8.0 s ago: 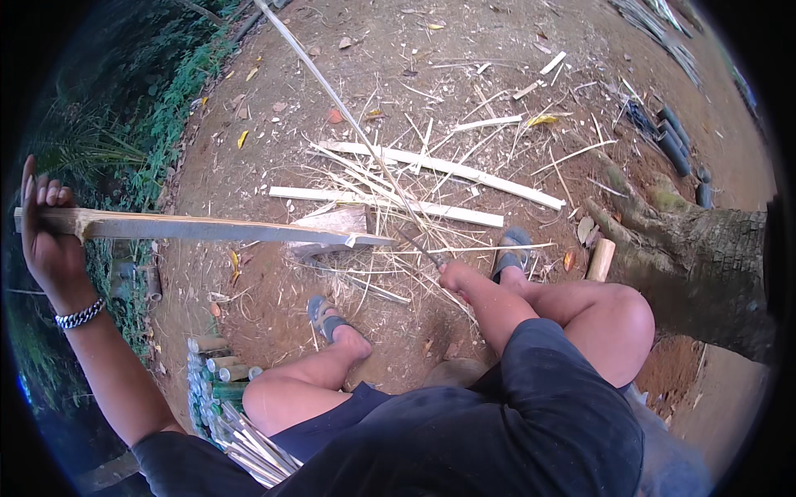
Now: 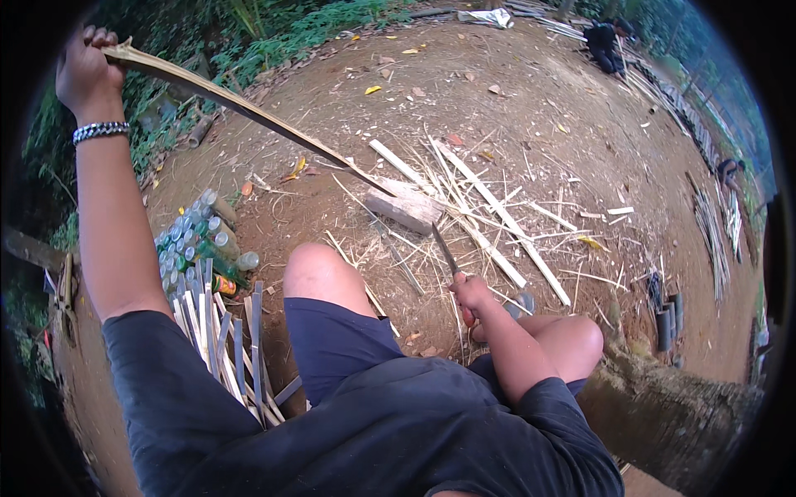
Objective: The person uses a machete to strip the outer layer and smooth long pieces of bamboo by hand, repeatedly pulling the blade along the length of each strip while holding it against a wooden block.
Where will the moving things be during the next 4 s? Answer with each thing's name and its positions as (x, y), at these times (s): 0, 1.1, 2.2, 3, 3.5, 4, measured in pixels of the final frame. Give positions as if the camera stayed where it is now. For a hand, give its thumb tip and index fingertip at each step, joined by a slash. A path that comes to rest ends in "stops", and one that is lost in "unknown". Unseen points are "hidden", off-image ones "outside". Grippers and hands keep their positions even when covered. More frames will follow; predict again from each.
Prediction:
long bamboo strip with dark skin: (249, 109) (307, 139) (308, 183) (303, 188) (296, 186) (281, 173)
machete with reddish handle: (450, 261) (403, 200) (413, 210) (423, 208) (425, 218) (428, 230)
right hand: (449, 286)/(459, 294) (406, 241)/(411, 239) (413, 242)/(412, 241) (422, 231)/(422, 229) (436, 240)/(435, 239) (422, 249)/(422, 256)

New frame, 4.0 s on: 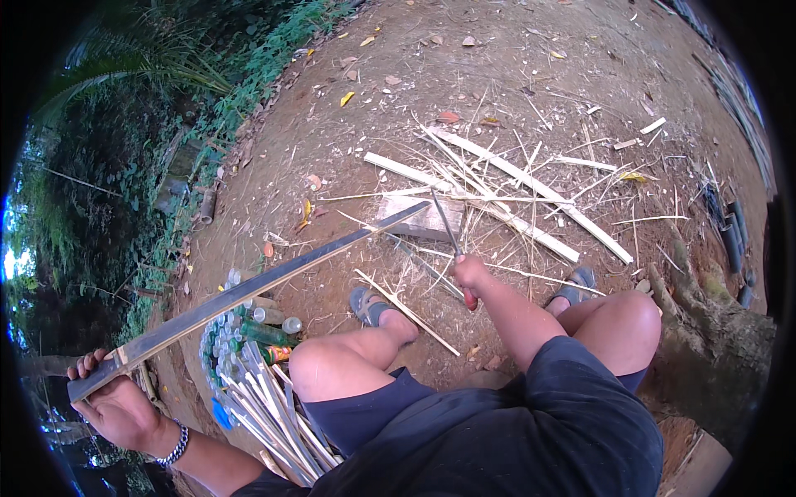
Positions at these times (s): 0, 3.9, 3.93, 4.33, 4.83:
long bamboo strip with dark skin: (251, 288) (259, 333) (257, 332) (259, 319) (255, 318)
machete with reddish handle: (451, 239) (394, 246) (387, 237) (385, 231) (379, 237)
left hand: (75, 399)/(73, 367) (105, 472)/(132, 463) (104, 464)/(133, 456) (98, 454)/(125, 448) (82, 452)/(110, 449)
right hand: (451, 263)/(455, 269) (399, 292)/(401, 285) (410, 280)/(413, 274) (411, 263)/(416, 259) (403, 272)/(411, 269)

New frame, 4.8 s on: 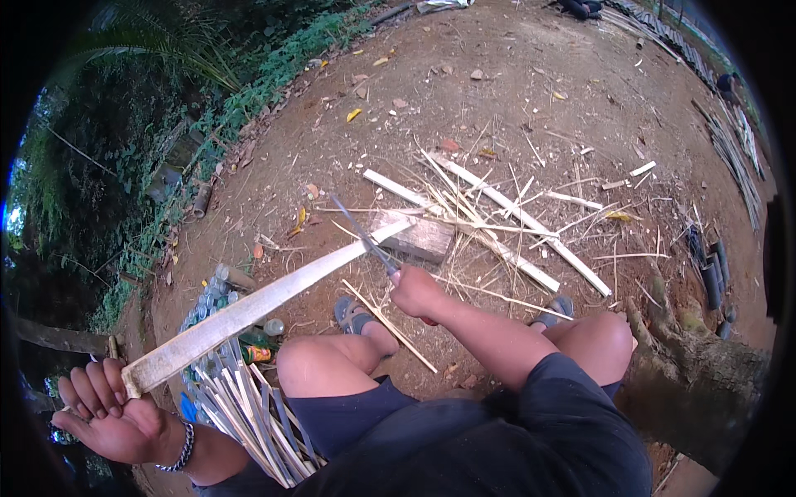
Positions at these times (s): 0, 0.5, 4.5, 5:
machete with reddish handle: (374, 248) (374, 253) (368, 261) (430, 257)
right hand: (394, 283)/(401, 282) (395, 278)/(400, 282) (404, 294)/(403, 287) (437, 285)/(439, 284)

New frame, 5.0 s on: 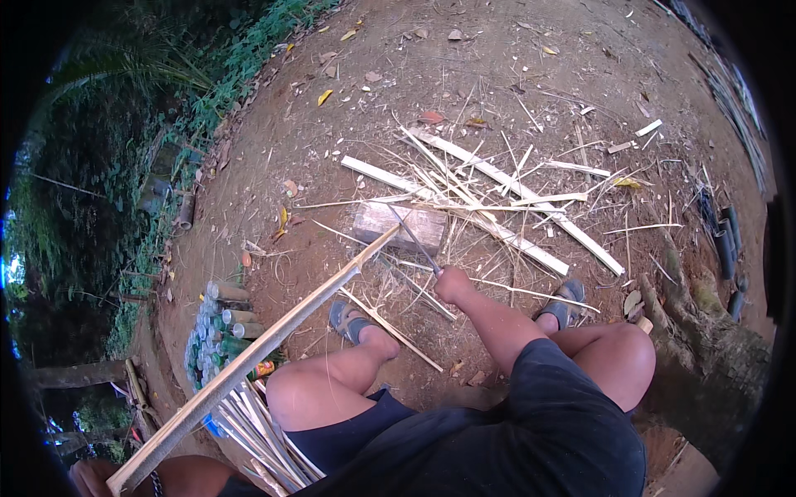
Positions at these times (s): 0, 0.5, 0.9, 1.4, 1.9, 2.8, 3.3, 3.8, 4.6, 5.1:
long bamboo strip with dark skin: hidden (232, 326) (222, 351) (228, 399) (225, 424) (232, 391) (238, 353) (245, 364) (242, 381) (238, 377)
machete with reddish handle: (423, 250) (427, 250) (309, 293) (297, 315) (255, 377) (402, 271) (426, 242) (310, 295) (310, 300) (383, 257)
right hand: (433, 280)/(436, 278) (425, 280)/(429, 281) (352, 338)/(357, 328) (353, 355)/(357, 346) (333, 401)/(335, 382) (419, 298)/(420, 291) (441, 280)/(445, 278) (358, 340)/(362, 324) (376, 323)/(379, 311) (402, 294)/(405, 286)

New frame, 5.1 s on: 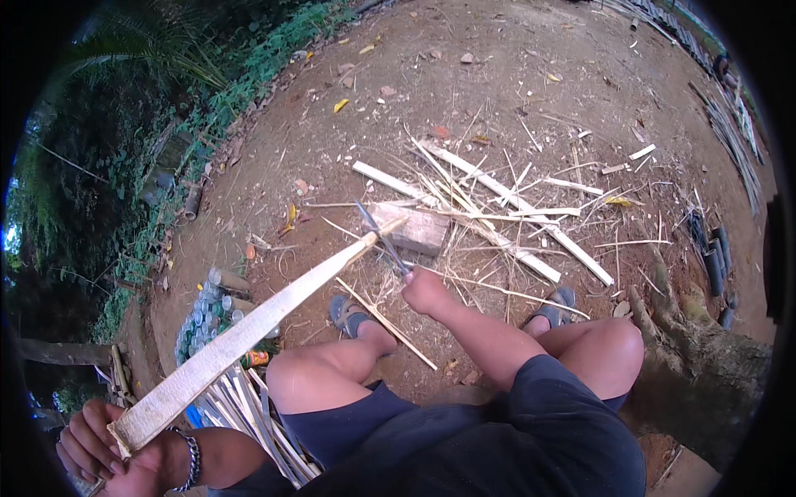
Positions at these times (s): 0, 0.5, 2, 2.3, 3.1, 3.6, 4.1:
long bamboo strip with dark skin: (256, 324) (246, 307) (305, 317) (330, 285) (277, 320) (157, 327) (183, 382)
machete with reddish handle: (391, 251) (386, 252) (474, 231) (533, 220) (449, 140) (514, 225) (373, 275)
right hand: (406, 286)/(408, 280) (415, 284)/(418, 280) (452, 229)/(451, 233) (504, 209)/(505, 217) (384, 245)/(399, 226) (472, 276)/(486, 271) (399, 340)/(408, 314)

